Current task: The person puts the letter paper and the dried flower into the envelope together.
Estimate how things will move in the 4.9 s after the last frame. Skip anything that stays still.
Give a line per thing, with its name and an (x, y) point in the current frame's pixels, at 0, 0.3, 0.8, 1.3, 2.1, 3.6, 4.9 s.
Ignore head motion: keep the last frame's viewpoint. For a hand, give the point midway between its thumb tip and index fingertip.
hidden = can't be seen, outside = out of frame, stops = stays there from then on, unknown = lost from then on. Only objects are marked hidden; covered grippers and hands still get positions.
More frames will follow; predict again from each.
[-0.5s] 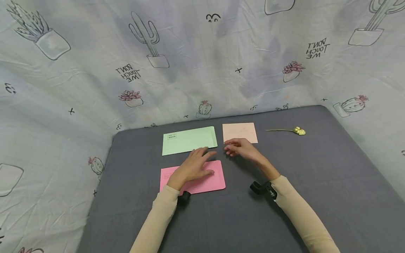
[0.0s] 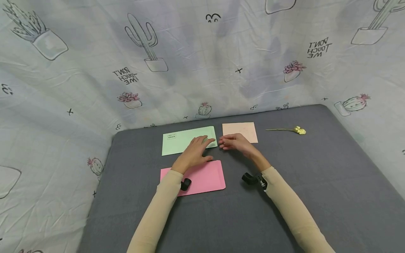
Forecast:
left hand: (212, 149) (212, 144) (211, 140) (212, 140) (212, 141) (211, 144) (211, 145)
right hand: (220, 140) (216, 137) (213, 137) (211, 137) (211, 138) (246, 128) (247, 127)

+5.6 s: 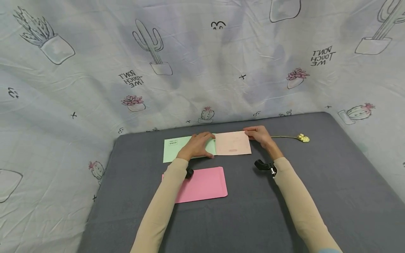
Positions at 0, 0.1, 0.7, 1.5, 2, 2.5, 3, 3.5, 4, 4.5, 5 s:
peach letter paper: (232, 143) (232, 142) (231, 143) (227, 143) (226, 143) (220, 143) (215, 145) stops
right hand: (243, 131) (243, 130) (241, 130) (242, 133) (240, 135) (233, 136) (227, 138) (221, 141) (218, 144) stops

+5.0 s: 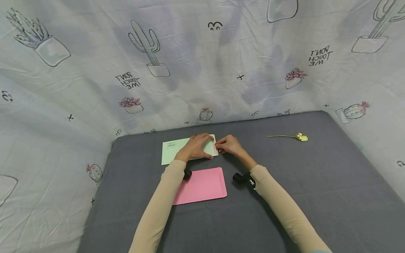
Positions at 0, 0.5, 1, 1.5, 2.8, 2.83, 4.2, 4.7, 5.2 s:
yellow dried flower: (297, 137) (297, 137) (297, 137) (297, 137) (295, 136) (295, 135) (276, 135) (258, 138) (241, 139)
right hand: (214, 145) (213, 146) (213, 147) (212, 147) (292, 133) (293, 133) (280, 136) (262, 138) (245, 139)

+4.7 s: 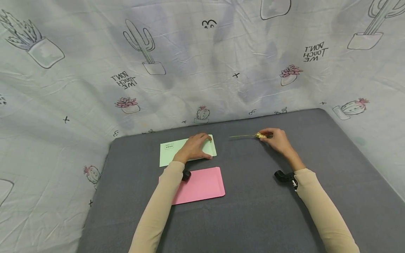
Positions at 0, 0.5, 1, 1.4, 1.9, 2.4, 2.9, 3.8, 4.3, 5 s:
yellow dried flower: (255, 136) (239, 138) (234, 138) (227, 138) (222, 138) (216, 141) (213, 143) stops
right hand: (259, 136) (243, 137) (238, 137) (230, 137) (225, 137) (219, 140) (216, 140) stops

